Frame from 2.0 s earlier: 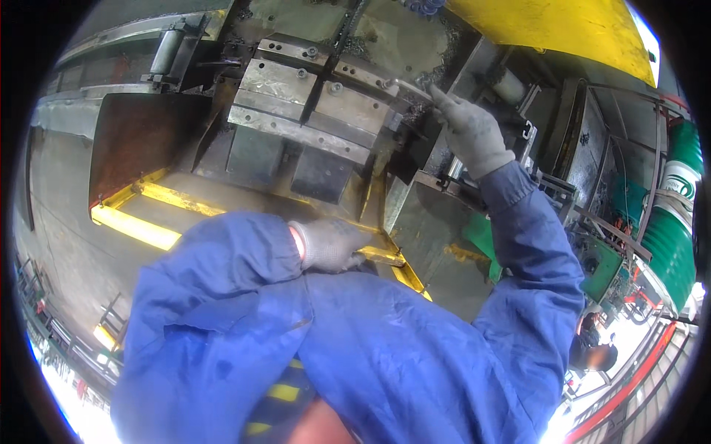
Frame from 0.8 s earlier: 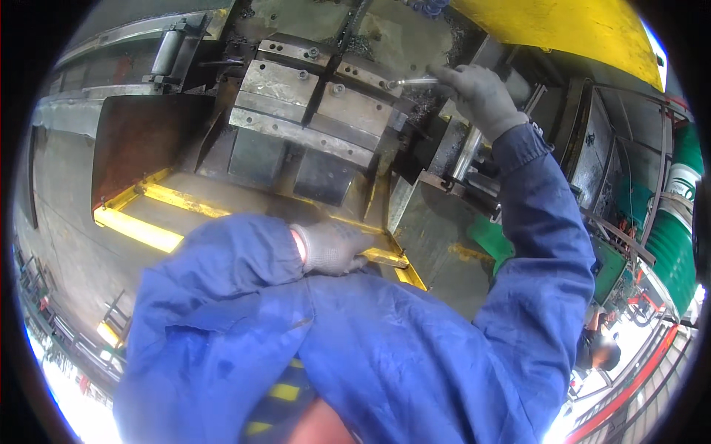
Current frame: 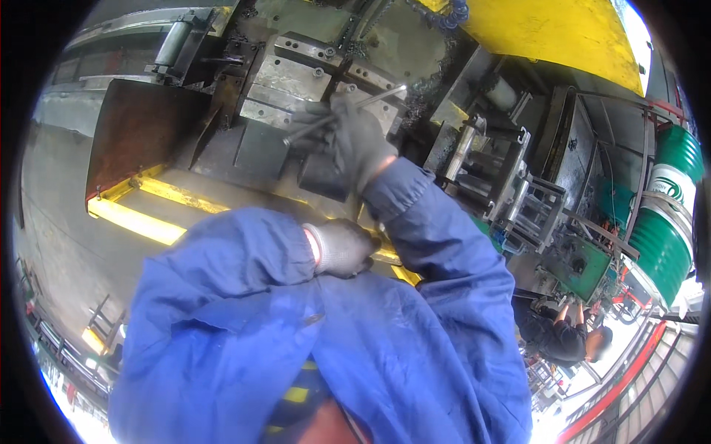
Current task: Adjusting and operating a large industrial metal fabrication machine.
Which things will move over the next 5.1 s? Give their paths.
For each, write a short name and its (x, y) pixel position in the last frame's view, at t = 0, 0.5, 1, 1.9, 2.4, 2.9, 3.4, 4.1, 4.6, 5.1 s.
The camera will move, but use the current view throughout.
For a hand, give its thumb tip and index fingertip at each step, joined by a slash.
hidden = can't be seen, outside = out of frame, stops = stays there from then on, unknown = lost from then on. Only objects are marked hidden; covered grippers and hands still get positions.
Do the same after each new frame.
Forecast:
long steel L-shaped hex key: (347, 111) (335, 103) (440, 94) (435, 82) (429, 79) (411, 115) (343, 108) (345, 114) (352, 107) (419, 89)
left hand: (368, 262)/(369, 249) (368, 256)/(375, 241) (365, 252)/(370, 239) (364, 251)/(368, 239) (364, 254)/(368, 242) (364, 255)/(371, 240) (363, 263)/(363, 250) (364, 247)/(361, 234) stops
right hand: (340, 102)/(316, 108) (332, 95)/(317, 97) (461, 115)/(448, 94) (453, 83)/(442, 75) (448, 76)/(436, 69) (418, 126)/(413, 136) (350, 83)/(336, 81) (362, 94)/(349, 93) (362, 98)/(347, 94) (416, 115)/(404, 99)

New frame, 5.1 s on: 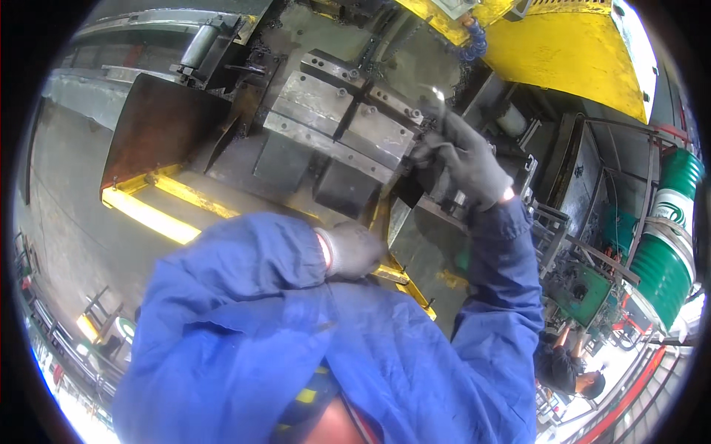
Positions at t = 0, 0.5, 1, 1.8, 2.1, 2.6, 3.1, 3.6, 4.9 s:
long steel L-shaped hex key: (438, 114) (444, 117) (437, 113) (447, 109) (449, 125) (386, 142) (365, 141) (457, 128) (441, 125)
right hand: (434, 139)/(423, 123) (455, 129)/(450, 119) (451, 120)/(447, 110) (454, 115)/(460, 111) (454, 136)/(461, 136) (403, 119)/(377, 122) (367, 120)/(359, 109) (465, 141)/(458, 130) (459, 136)/(453, 132)

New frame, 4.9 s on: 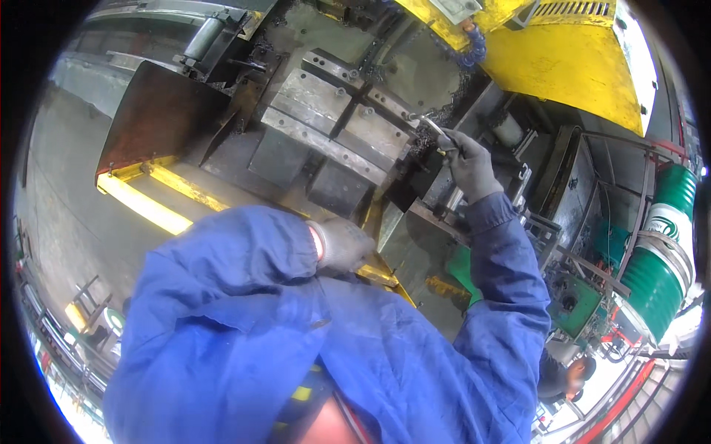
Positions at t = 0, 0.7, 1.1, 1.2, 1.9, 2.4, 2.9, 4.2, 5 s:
long steel L-shaped hex key: (439, 131) (392, 154) (374, 151) (374, 151) (450, 138) (444, 129) (441, 133) (371, 122) (447, 134)
left hand: (364, 259)/(362, 250) (366, 274)/(370, 263) (362, 272)/(367, 260) (366, 264)/(369, 253) (362, 261)/(361, 252) stops
right hand: (456, 142)/(450, 138) (402, 136)/(375, 147) (388, 122)/(368, 123) (385, 125)/(366, 126) (464, 150)/(459, 149) (459, 141)/(456, 135) (454, 146)/(452, 141) (380, 145)/(368, 144) (466, 146)/(454, 149)

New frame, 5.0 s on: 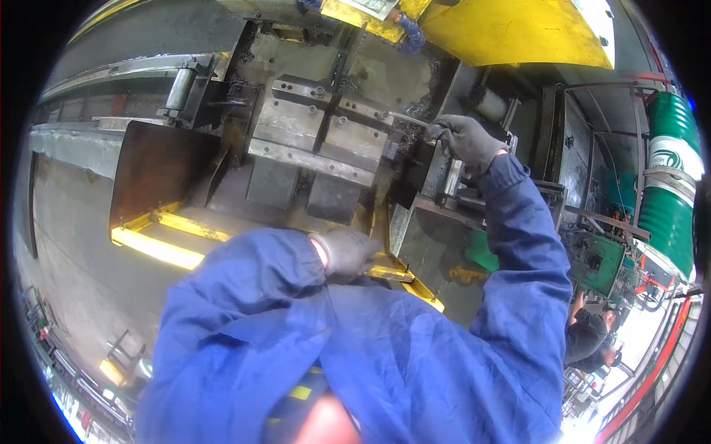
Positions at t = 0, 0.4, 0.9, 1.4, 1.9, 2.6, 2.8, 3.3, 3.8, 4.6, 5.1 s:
long steel L-shaped hex key: (422, 123) (419, 109) (419, 114) (418, 106) (420, 123) (357, 144) (348, 147) (374, 127) (433, 127) (430, 122) (436, 128)
left hand: (371, 261)/(366, 254) (368, 263)/(364, 256) (369, 265)/(365, 257) (369, 264)/(365, 257) (369, 264)/(365, 256) (373, 277)/(374, 264) (373, 270)/(377, 259) (375, 270)/(375, 263) (375, 268)/(377, 261) (375, 270)/(377, 263) (382, 272)/(383, 266)
right hand: (444, 130)/(433, 135) (440, 115)/(435, 122) (442, 121)/(434, 119) (437, 113)/(430, 106) (433, 135)/(433, 129) (357, 139)/(332, 149) (358, 130)/(332, 133) (379, 144)/(365, 144) (446, 135)/(441, 146) (440, 130)/(439, 136) (446, 142)/(444, 153)

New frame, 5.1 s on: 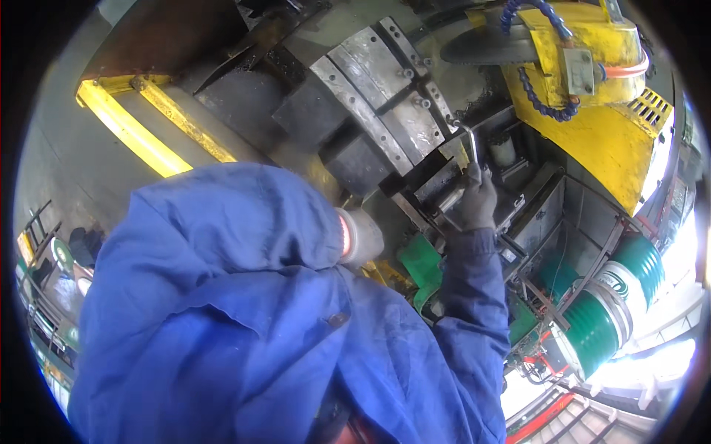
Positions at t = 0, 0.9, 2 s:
long steel L-shaped hex key: (473, 152) (438, 145) (483, 152)
left hand: (360, 255)/(361, 249) (373, 264)/(378, 251) (360, 256)/(361, 248)
right hand: (476, 170)/(465, 175) (433, 147)/(410, 131) (491, 167)/(483, 176)

